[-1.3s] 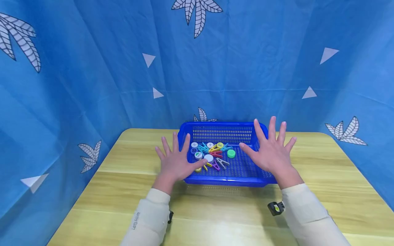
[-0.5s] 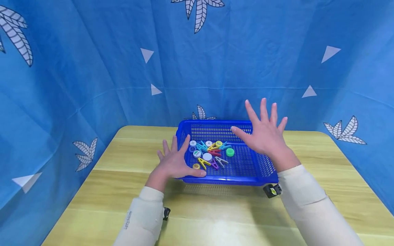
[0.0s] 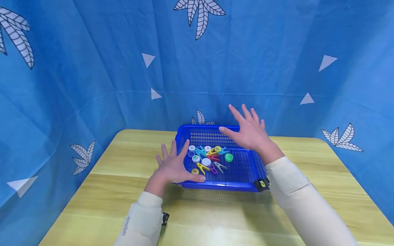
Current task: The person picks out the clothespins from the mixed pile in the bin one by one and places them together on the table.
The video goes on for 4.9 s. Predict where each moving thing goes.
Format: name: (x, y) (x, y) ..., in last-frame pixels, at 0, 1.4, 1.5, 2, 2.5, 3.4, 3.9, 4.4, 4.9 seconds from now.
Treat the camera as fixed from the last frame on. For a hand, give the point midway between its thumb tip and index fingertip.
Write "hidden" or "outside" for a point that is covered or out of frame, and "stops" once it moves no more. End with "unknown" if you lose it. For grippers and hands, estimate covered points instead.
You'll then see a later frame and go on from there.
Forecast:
right hand: (226, 116) (225, 134) (225, 135) (227, 138) (226, 144) (227, 150) stops

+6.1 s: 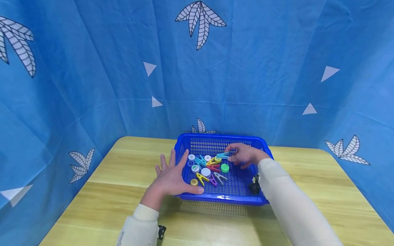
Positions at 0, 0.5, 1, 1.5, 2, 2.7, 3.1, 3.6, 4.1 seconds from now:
light blue clothespin: (223, 156) (228, 148) (239, 141) (253, 134) (264, 135) (280, 149) (281, 154) (283, 159) (282, 164)
right hand: (228, 156) (233, 149) (243, 142) (257, 136) (268, 138) (282, 152) (283, 157) (284, 162) (283, 167)

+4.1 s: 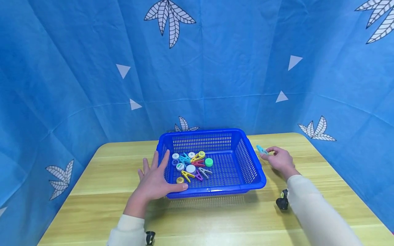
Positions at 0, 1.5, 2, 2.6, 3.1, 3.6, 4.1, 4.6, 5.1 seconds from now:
right hand: (263, 153) (266, 151) (271, 140) (262, 131) (253, 126) (241, 119) (223, 120) (213, 125) (204, 135)

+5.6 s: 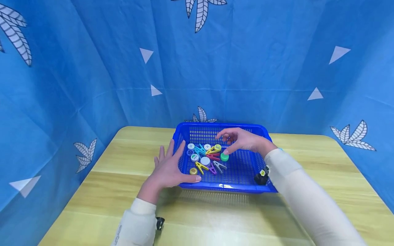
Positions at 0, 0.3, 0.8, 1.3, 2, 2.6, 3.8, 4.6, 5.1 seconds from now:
grayish white clothespin: (220, 166) (220, 166) (220, 166) (220, 166) (220, 166) (219, 165) (226, 154) (237, 143) (254, 135)
right hand: (220, 145) (221, 153) (220, 160) (221, 163) (222, 166) (221, 166) (227, 154) (238, 143) (255, 135)

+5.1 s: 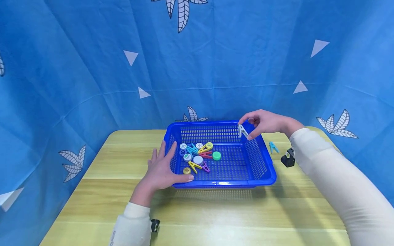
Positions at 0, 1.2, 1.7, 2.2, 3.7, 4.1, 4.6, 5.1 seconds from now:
grayish white clothespin: (243, 131) (279, 138) (283, 144) (285, 147) stops
right hand: (244, 131) (279, 138) (283, 143) (285, 147) (286, 146) (282, 140) (271, 134) (258, 125)

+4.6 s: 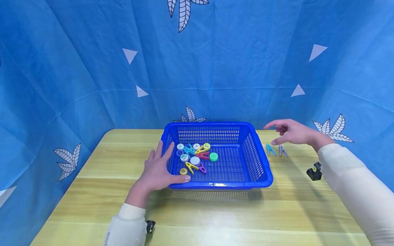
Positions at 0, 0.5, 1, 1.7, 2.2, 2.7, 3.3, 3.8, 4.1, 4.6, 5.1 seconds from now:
right hand: (268, 136) (255, 126) (235, 130) (212, 143) (207, 152) (206, 160) (205, 165) stops

